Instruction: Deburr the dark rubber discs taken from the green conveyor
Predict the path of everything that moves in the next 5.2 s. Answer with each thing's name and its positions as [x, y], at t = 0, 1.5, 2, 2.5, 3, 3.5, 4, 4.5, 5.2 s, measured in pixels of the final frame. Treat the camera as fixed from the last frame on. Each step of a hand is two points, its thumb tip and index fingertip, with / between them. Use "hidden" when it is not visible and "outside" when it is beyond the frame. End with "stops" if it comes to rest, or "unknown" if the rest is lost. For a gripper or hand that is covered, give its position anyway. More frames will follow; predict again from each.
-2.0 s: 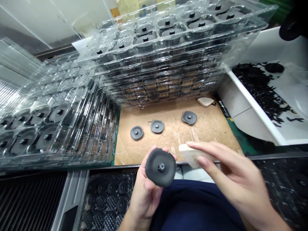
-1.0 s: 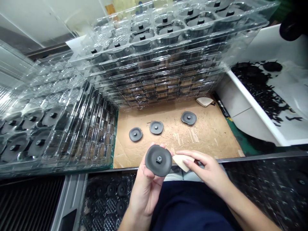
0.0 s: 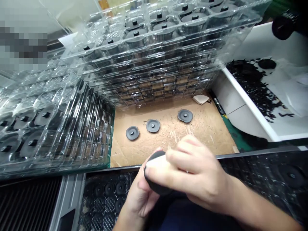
dark rubber disc: [158, 173] [157, 166] [154, 162] [164, 168] [160, 182] [156, 167] [162, 167] [168, 194] [177, 195]
white triangular sponge pad: [156, 164] [188, 153] [152, 181] [174, 158] [141, 164] [167, 143] stops
left hand: [151, 176]/[161, 149] [152, 181]/[146, 150] [156, 176]/[149, 150] [160, 173]/[159, 147] [147, 174]/[165, 151] [130, 161]/[155, 153] [167, 182]/[124, 158] [178, 224]/[151, 161] outside/[160, 157]
right hand: [172, 167]/[153, 169] [189, 150]/[181, 142] [162, 185]/[145, 179] [176, 164]/[162, 159] [156, 155]/[142, 155] [174, 139]/[167, 137] [179, 162]/[170, 152] [170, 214]/[162, 201] [188, 212]/[184, 196]

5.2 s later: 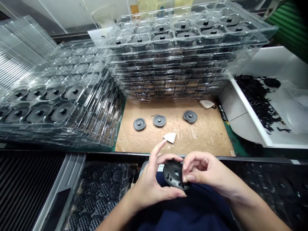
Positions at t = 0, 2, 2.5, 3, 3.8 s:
dark rubber disc: [176, 175] [82, 77] stops
dark rubber disc: hidden outside [203, 149] [189, 152] [164, 135]
right hand: [187, 181]/[183, 173] outside [215, 150]/[187, 148] unknown

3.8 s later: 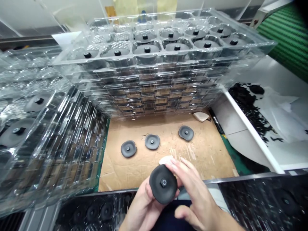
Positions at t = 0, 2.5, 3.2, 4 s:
dark rubber disc: [164, 184] outside [168, 213] [165, 210]
white triangular sponge pad: [167, 160] [170, 189] [171, 205] [169, 204]
left hand: [150, 182]/[165, 169] outside/[178, 196] outside/[161, 182] [177, 222]/[151, 182]
right hand: [181, 211]/[177, 164] [189, 210]/[169, 205] [200, 222]/[174, 228] [188, 209]/[173, 194]

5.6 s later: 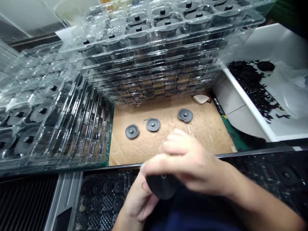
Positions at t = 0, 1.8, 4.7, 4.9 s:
dark rubber disc: [163, 180] [154, 171] [166, 184] [159, 172]
white triangular sponge pad: [145, 169] [163, 143] [162, 171] [169, 172]
left hand: [160, 178]/[165, 155] [148, 191]/[149, 154] [164, 187]/[171, 156] [163, 184]/[156, 153]
right hand: [164, 162]/[148, 168] [166, 147]/[154, 149] [182, 168]/[160, 176] [179, 184]/[164, 169]

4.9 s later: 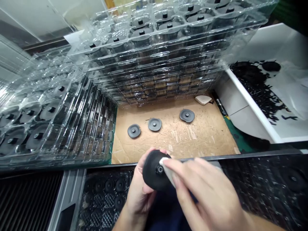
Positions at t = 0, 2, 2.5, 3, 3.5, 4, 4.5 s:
dark rubber disc: [158, 169] [171, 192] [171, 182] [163, 166] [161, 162] [160, 166] [160, 170]
white triangular sponge pad: [168, 169] [171, 147] [182, 151] [165, 145] [182, 147] [150, 174] [164, 141]
left hand: [162, 180]/[156, 151] [168, 182]/[185, 170] [171, 183]/[182, 164] [162, 170]/[165, 154] [157, 166]/[157, 145] unknown
right hand: [177, 180]/[163, 166] [176, 147]/[164, 151] [187, 152]/[173, 148] [172, 148]/[159, 151] [177, 150]/[168, 141] [165, 177]/[149, 171] [171, 144]/[157, 145]

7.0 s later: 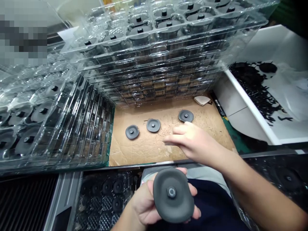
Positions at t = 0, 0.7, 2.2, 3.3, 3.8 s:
dark rubber disc: [172, 194] hidden [163, 188] [169, 171] [169, 181]
white triangular sponge pad: [170, 143] [150, 168] [149, 180] [171, 145] [171, 145]
right hand: [172, 146]/[162, 148] [174, 170]/[154, 171] [161, 171]/[148, 181] unknown

